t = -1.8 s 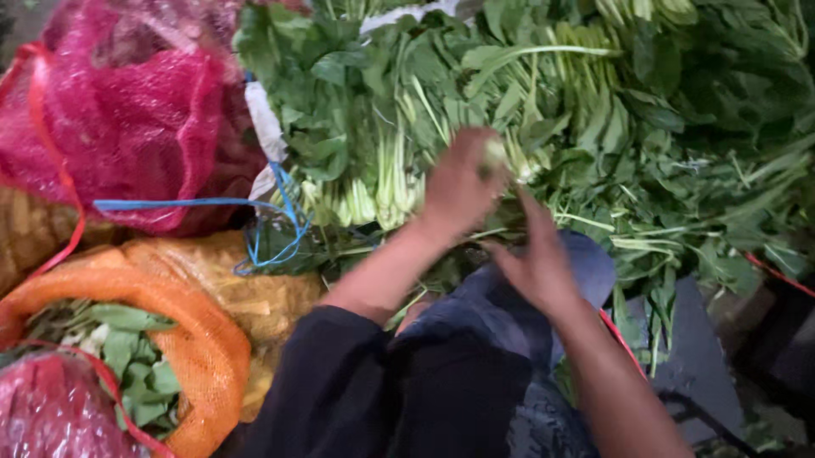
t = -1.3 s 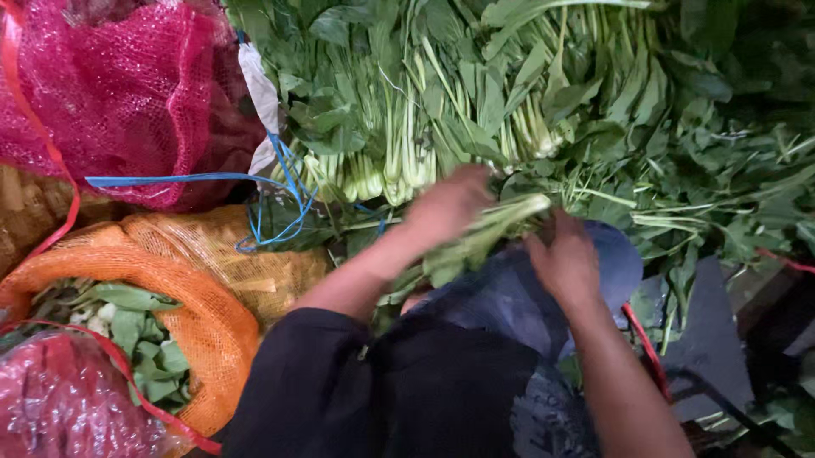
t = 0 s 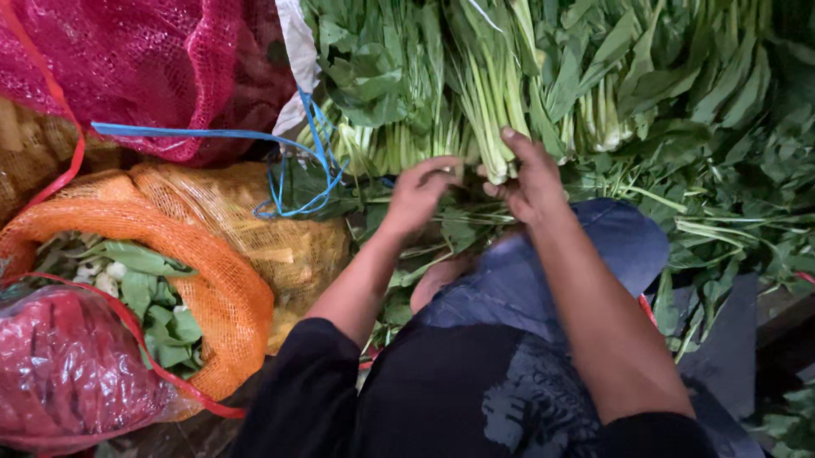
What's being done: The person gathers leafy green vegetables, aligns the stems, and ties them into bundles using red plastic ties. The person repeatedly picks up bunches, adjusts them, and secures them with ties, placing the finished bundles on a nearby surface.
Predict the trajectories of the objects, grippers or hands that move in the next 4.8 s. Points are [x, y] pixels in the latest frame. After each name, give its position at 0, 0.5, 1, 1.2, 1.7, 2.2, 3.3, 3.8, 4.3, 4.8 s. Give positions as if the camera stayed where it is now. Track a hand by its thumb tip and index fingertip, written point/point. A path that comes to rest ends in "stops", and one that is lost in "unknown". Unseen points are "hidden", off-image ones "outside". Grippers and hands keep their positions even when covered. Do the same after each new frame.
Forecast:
bunch of leafy greens: [490, 76] [504, 82] outside outside outside outside [708, 371] [701, 372] [707, 375] [706, 349]
left hand: [447, 181]/[453, 156] [467, 171]/[459, 131] [474, 174]/[460, 131] [577, 173]/[606, 138] [691, 225]/[709, 229] [768, 328]/[780, 303] [660, 318]/[667, 291] [650, 331]/[675, 296] [641, 346]/[674, 320] [675, 365]/[703, 343]
right hand: [509, 132]/[499, 134] [545, 123]/[517, 126] outside/[779, 94] [745, 233]/[678, 188] [749, 402]/[736, 351] [745, 394]/[766, 351] [650, 360]/[655, 365] [645, 359]/[642, 357] [637, 355]/[646, 358] [649, 356]/[659, 348]

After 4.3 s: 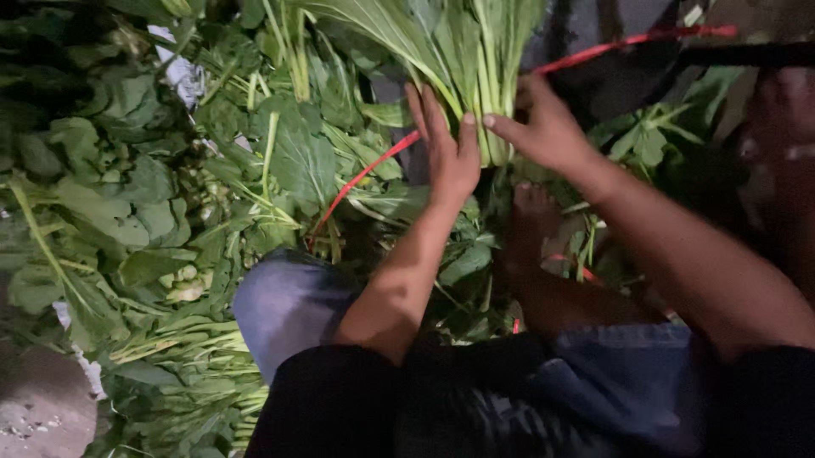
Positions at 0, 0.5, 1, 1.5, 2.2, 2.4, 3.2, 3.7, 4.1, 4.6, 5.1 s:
bunch of leafy greens: [469, 70] [381, 147] stops
left hand: [470, 112]/[420, 77] [405, 197]/[382, 138] [142, 294]/[125, 314] [299, 367]/[295, 354] [317, 342]/[321, 338] [306, 356]/[307, 342] [296, 369]/[302, 337] [266, 367]/[277, 338] [252, 355]/[270, 323] [256, 379]/[253, 355] [187, 408]/[167, 385]
right hand: [483, 120]/[506, 78] [504, 73]/[504, 38] [392, 211]/[371, 175] [283, 277]/[260, 255] [295, 298]/[298, 283] [304, 314]/[312, 307] [273, 338]/[286, 327] [266, 347]/[279, 322] [266, 360]/[272, 321] [262, 404]/[242, 366] outside/[83, 426]

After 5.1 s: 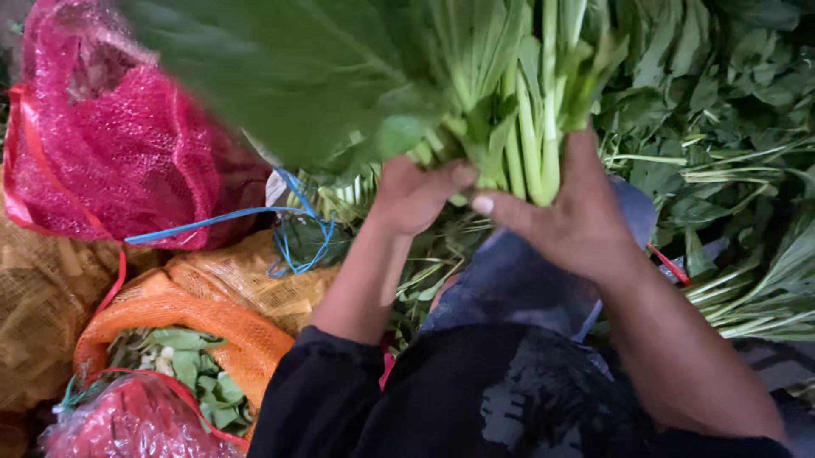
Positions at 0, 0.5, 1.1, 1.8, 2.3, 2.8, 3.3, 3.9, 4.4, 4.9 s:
bunch of leafy greens: [490, 83] [470, 107] [482, 112] [478, 114] [647, 113] outside [715, 320] [705, 306] [705, 311] [709, 312]
left hand: [470, 171]/[463, 129] [451, 139]/[475, 133] [470, 147]/[500, 137] [474, 144]/[500, 138] [678, 191]/[675, 144] outside [734, 374]/[722, 351] [706, 336]/[691, 304] [699, 334]/[685, 311] [707, 328]/[702, 303]
right hand: [485, 203]/[534, 110] [485, 179]/[508, 144] [526, 149]/[545, 135] [540, 150]/[560, 138] [770, 182]/[814, 53] outside [746, 369]/[745, 352] [755, 361]/[772, 358] [755, 360]/[776, 363] [732, 361]/[759, 368]

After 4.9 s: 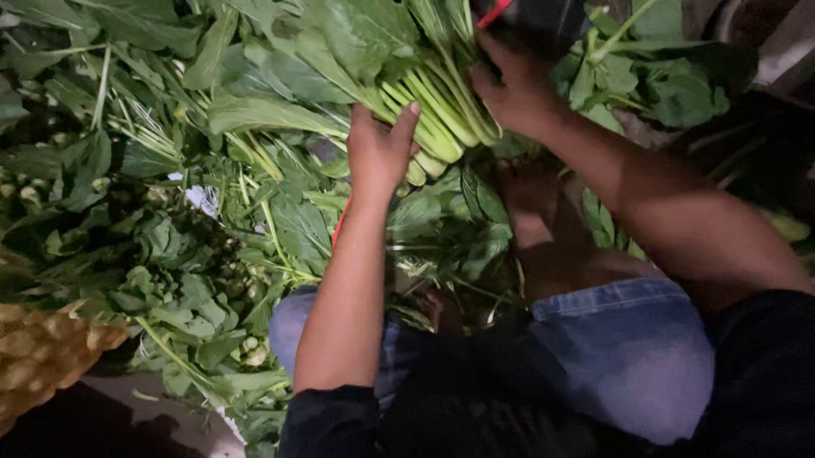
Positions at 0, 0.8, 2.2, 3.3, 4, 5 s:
bunch of leafy greens: [405, 79] [428, 69] [391, 52] stops
left hand: [414, 106]/[391, 105] [466, 68]/[452, 13] [483, 67]/[481, 25] [491, 63]/[483, 17] [391, 191]/[361, 161] [377, 381]/[370, 389]
right hand: [453, 55]/outside [477, 53]/[478, 32] [483, 20]/[502, 7] [453, 4]/outside [541, 142]/[544, 128] [369, 377]/[353, 360]

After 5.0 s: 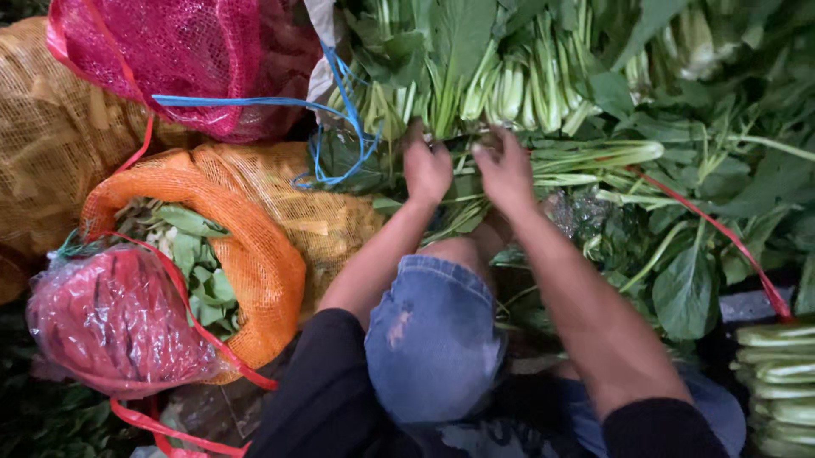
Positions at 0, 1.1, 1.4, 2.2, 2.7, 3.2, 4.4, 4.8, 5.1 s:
bunch of leafy greens: [456, 70] [475, 75] [484, 69] [491, 73] [493, 79] [492, 74] [494, 78] [517, 70] [520, 71]
bunch of leafy greens: [541, 74] [541, 74] [541, 74] [541, 74] [541, 74] [549, 67] [563, 55] [559, 59] [576, 55]
left hand: [442, 133]/[427, 111] [460, 127]/[456, 125] [481, 120]/[470, 123] [479, 76]/[499, 82] [481, 74]/[503, 76] [473, 69]/[501, 69] [472, 66]/[501, 71] [502, 60]/[537, 66] [501, 57]/[538, 61]
right hand: [473, 145]/[493, 122] [494, 121]/[499, 114] [487, 131]/[506, 112] [499, 111]/[506, 108] [571, 193]/[591, 180] [536, 124]/[560, 114] [561, 102]/[589, 96] [547, 118]/[577, 94] [576, 116]/[596, 103]

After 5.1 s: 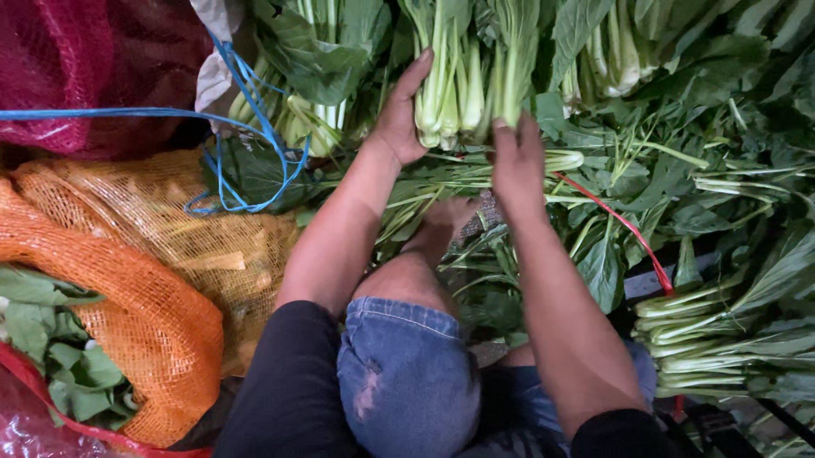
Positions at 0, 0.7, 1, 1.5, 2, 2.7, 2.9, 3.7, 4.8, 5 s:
bunch of leafy greens: [446, 70] [456, 85] [403, 90] [393, 87] [437, 64] [455, 83] [462, 85] [405, 158] [760, 317] [702, 283]
bunch of leafy greens: [512, 66] [553, 69] [566, 78] [719, 60] [552, 63] [506, 82] [517, 88] [459, 148] [755, 358] [704, 320]
left hand: [427, 54]/[464, 61] [434, 84]/[477, 83] [360, 96]/[429, 71] [350, 120]/[428, 58] [431, 91]/[466, 88] [462, 121]/[473, 101] [461, 119]/[478, 104] [468, 233]/[472, 204] [725, 319]/[721, 288] [673, 290]/[676, 263]
right hand: [504, 121]/[518, 105] [523, 121]/[560, 78] [548, 126]/[584, 80] [758, 93]/[712, 63] [524, 136]/[557, 96] [510, 140]/[514, 127] [516, 141]/[513, 143] [487, 303]/[546, 178] [719, 352]/[730, 352] [676, 311]/[684, 312]

